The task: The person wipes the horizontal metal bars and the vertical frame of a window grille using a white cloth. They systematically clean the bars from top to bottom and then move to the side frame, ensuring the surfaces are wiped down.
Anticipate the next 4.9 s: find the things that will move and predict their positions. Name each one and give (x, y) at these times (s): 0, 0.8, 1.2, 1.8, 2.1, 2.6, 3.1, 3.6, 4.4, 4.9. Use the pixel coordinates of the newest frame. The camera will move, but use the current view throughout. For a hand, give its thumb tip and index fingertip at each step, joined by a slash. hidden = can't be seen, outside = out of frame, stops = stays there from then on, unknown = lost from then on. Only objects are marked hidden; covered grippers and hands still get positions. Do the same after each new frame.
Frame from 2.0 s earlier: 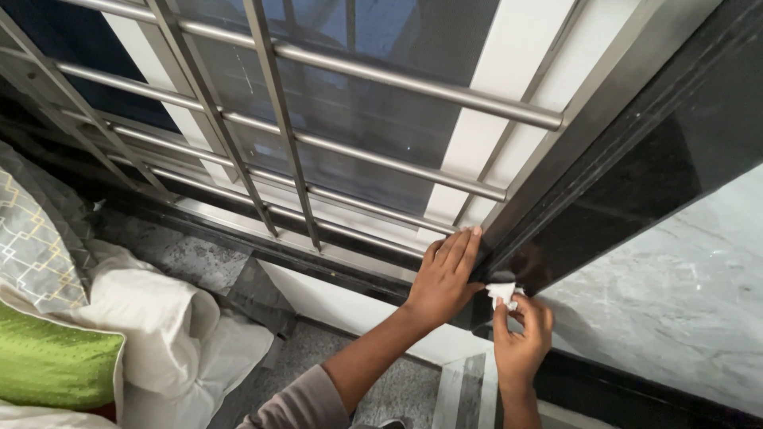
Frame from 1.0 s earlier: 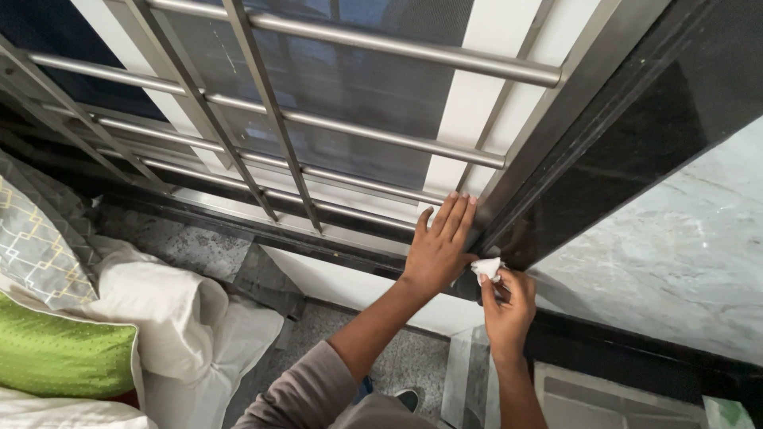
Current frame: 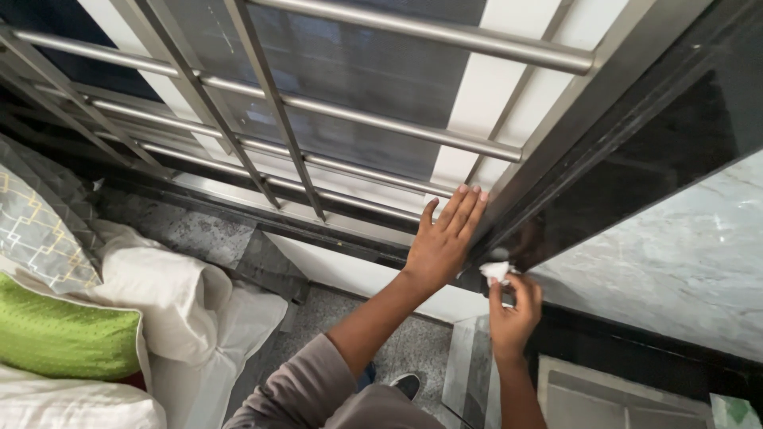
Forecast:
small crumpled white cloth: (496, 272) (491, 274) (485, 269) (434, 254) (412, 244) (403, 233) (400, 231) (396, 233) (384, 228) (385, 228)
left hand: (458, 237)/(481, 195) (466, 247)/(481, 193) (458, 242)/(484, 196) (386, 253)/(407, 223) (364, 261)/(369, 226) (355, 257)/(362, 223) (350, 261)/(357, 221) stops
right hand: (494, 280)/(505, 275) (492, 283)/(502, 277) (482, 278)/(494, 276) (437, 265)/(436, 255) (414, 257)/(417, 239) (401, 246)/(396, 230) (399, 239)/(396, 226) (396, 241)/(404, 224) (387, 235)/(391, 220) (390, 240)/(392, 223)

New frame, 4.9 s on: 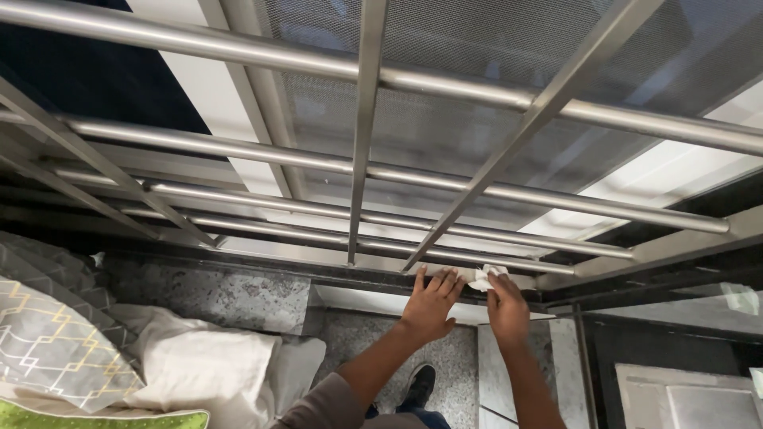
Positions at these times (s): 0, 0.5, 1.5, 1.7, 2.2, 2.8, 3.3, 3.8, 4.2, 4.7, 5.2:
small crumpled white cloth: (484, 278) (476, 275) (472, 283) (483, 282) (472, 280) (465, 276) (480, 277) (474, 279) (470, 281) (465, 278) (459, 274)
left hand: (452, 321)/(461, 277) (449, 320)/(460, 276) (459, 289)/(460, 278) (466, 295)/(486, 276) (469, 294)/(474, 276) (463, 299)/(467, 282) (479, 290)/(479, 278) (473, 306)/(479, 285) (462, 299)/(463, 284) (453, 282)/(453, 263) (458, 300)/(466, 275)
right hand: (491, 290)/(492, 273) (485, 282)/(482, 267) (479, 284)/(480, 272) (481, 292)/(478, 273) (485, 288)/(478, 270) (487, 283)/(482, 266) (486, 284)/(481, 271) (487, 283)/(483, 267) stops

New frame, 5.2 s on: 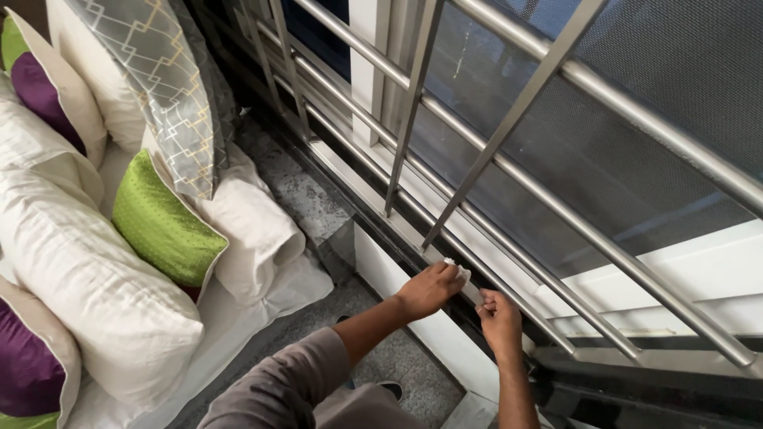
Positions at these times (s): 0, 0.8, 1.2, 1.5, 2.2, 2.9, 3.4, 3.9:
small crumpled white cloth: (459, 272) (446, 269) (433, 271) (423, 270) (423, 257) (431, 247) (422, 236) (417, 231)
left hand: (444, 291)/(464, 276) (444, 276)/(445, 270) (424, 276)/(432, 264) (398, 272)/(403, 265) (407, 261)/(409, 242) (404, 250)/(417, 242) (409, 246)/(421, 237) (401, 242)/(409, 231)
right hand: (476, 306)/(482, 290) (474, 305)/(480, 290) (436, 279)/(438, 259) (432, 271)/(430, 257) (434, 253)/(431, 240) (441, 249)/(446, 241) (439, 253)/(444, 240) (422, 252)/(432, 238)

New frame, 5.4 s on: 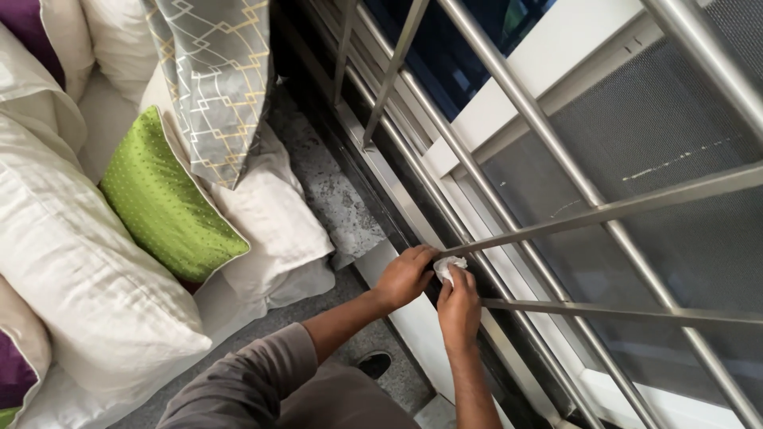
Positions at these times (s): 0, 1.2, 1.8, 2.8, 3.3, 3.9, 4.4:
small crumpled white cloth: (448, 268) (425, 248) (437, 236) (409, 235) (409, 228) (407, 203) (406, 216)
left hand: (430, 276)/(436, 251) (415, 257)/(420, 237) (430, 250)/(431, 240) (410, 248)/(404, 235) (406, 237)/(403, 227) (403, 223)/(410, 213) (399, 232)/(401, 220)
right hand: (446, 279)/(451, 264) (438, 258)/(453, 246) (433, 255)/(441, 250) (415, 248)/(421, 248) (418, 243)/(423, 243) (426, 244)/(430, 246) (400, 259)/(406, 248)

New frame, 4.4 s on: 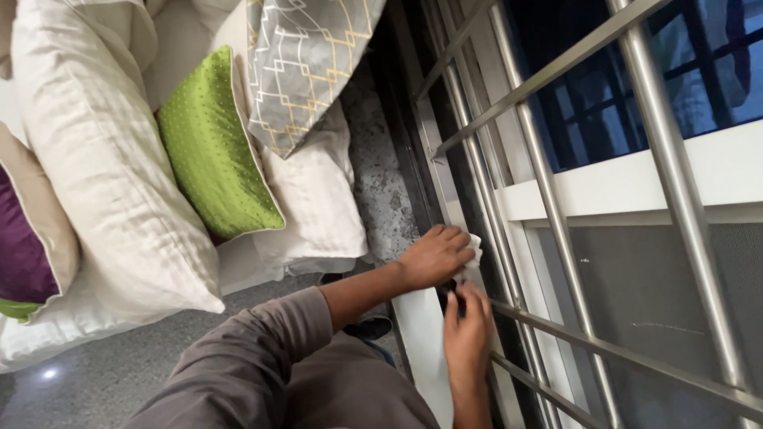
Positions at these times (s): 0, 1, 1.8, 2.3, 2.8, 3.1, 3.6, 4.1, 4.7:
small crumpled white cloth: (472, 253) (457, 234) (447, 226) (444, 212) (424, 196) (430, 199) (424, 193) (417, 197) (410, 194)
left hand: (458, 266)/(464, 254) (446, 250)/(450, 242) (431, 221)/(439, 211) (430, 207)/(437, 199) (413, 189)/(412, 175) (424, 209)/(419, 189) (416, 206)/(415, 193) (414, 213)/(417, 197) (398, 199)/(402, 186)
right hand: (451, 297)/(461, 287) (457, 269)/(465, 244) (451, 267)/(465, 246) (449, 268)/(457, 248) (447, 272)/(458, 252) (448, 272)/(458, 253) (429, 234)/(443, 209) (417, 229)/(414, 206) (397, 216)/(403, 205)

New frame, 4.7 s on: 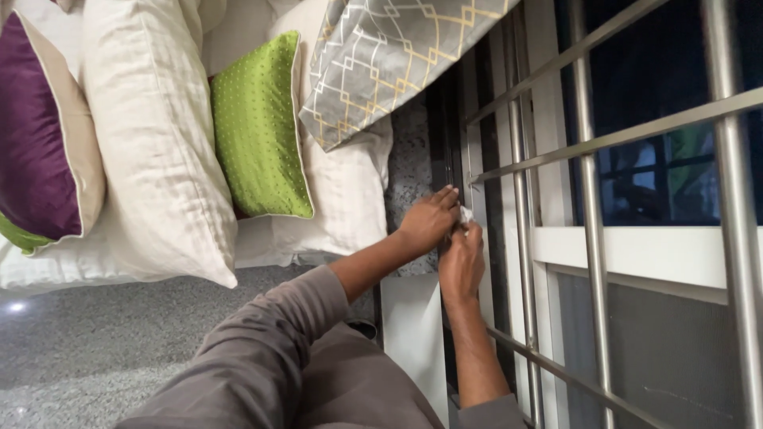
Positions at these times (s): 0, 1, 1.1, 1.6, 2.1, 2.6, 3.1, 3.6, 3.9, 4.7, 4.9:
small crumpled white cloth: (464, 217) (452, 244) (456, 240) (465, 262) (474, 262) (480, 259) (482, 264) (487, 267) (483, 284) stops
left hand: (449, 219)/(454, 206) (449, 212)/(459, 205) (452, 209)/(461, 202) (460, 241)/(468, 218) (468, 240)/(476, 218) (465, 243)/(470, 232) (471, 246)/(471, 237) (470, 249)/(481, 227) (474, 246)/(480, 226) (479, 248)/(483, 228) (481, 247)/(482, 225)
right hand: (447, 236)/(455, 226) (440, 265)/(457, 243) (439, 266)/(456, 243) (445, 285)/(465, 261) (458, 279)/(473, 264) (456, 284)/(476, 259) (457, 282)/(476, 260) (452, 297)/(482, 266) (459, 307)/(482, 283) (479, 297)/(490, 284) (480, 300)/(489, 287)

